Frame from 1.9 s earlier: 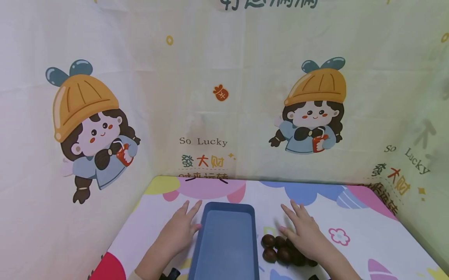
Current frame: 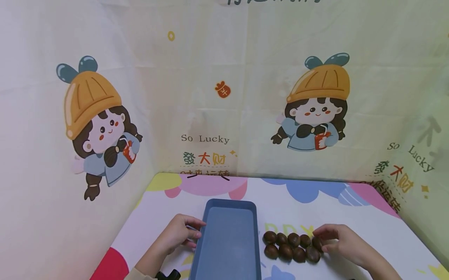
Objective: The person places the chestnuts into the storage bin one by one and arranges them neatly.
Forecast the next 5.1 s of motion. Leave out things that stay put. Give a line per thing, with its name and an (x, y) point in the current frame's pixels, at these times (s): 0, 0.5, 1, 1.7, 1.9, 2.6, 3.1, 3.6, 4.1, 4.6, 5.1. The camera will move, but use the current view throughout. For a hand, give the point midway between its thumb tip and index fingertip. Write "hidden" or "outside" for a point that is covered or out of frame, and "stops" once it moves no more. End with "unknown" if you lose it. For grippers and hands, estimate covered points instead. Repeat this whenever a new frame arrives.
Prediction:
brown chestnut: (317, 243) (317, 242) (318, 239) (297, 223) (290, 219) (261, 210) (245, 209) (232, 210) (225, 213) (223, 217) (222, 217)
right hand: (320, 246) (322, 248) (322, 243) (298, 226) (291, 222) (260, 213) (244, 212) (231, 212) (224, 216) stops

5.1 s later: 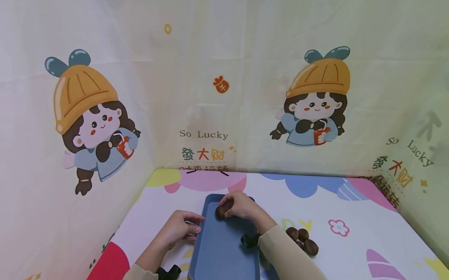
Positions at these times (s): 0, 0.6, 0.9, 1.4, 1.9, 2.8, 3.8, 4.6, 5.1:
right hand: (221, 213) (228, 209) (234, 208) (246, 207) (262, 208) (287, 220) (311, 240) (312, 252) (310, 246)

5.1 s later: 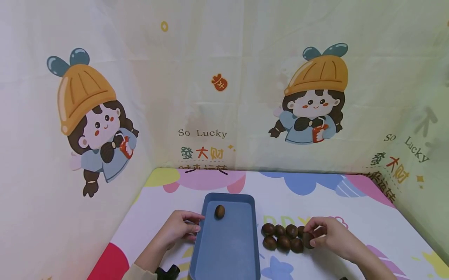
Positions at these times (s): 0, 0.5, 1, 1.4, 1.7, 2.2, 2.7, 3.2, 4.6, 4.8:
brown chestnut: (309, 240) (299, 229) (282, 217) (267, 210) (259, 206) (244, 205) (235, 206) (231, 209) stops
right hand: (310, 243) (298, 230) (282, 218) (266, 211) (258, 208) (243, 206) (234, 207) stops

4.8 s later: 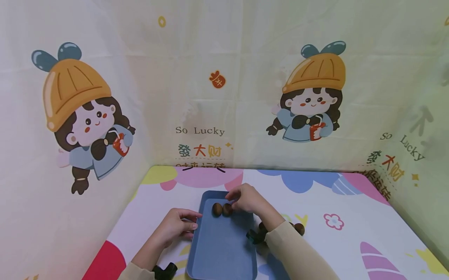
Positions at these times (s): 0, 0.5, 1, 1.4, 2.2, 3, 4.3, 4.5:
brown chestnut: (300, 229) (300, 229) (300, 229) (300, 229) (300, 229) (301, 230) (272, 205) (262, 202)
right hand: (229, 205) (236, 200) (255, 200) (273, 207) (298, 222) (301, 232) (271, 207) (260, 204)

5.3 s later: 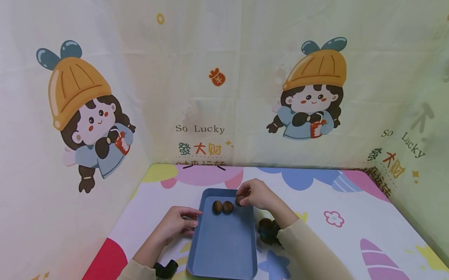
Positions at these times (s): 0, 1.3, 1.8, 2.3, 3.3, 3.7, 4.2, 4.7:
right hand: (238, 202) (236, 208) (239, 204) (248, 202) (282, 214) (291, 220) (290, 226) (289, 226)

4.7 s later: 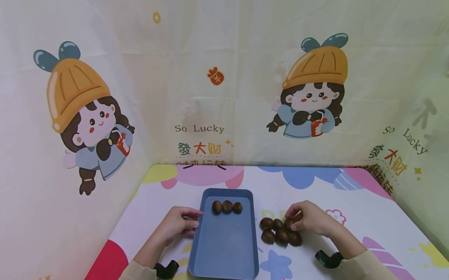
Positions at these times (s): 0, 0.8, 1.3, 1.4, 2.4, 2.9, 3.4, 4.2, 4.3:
brown chestnut: (290, 223) (275, 214) (255, 209) (252, 208) (222, 212) (217, 217) stops
right hand: (290, 227) (274, 217) (253, 211) (250, 211) (219, 215) (214, 219) (214, 223) (214, 218) (215, 217)

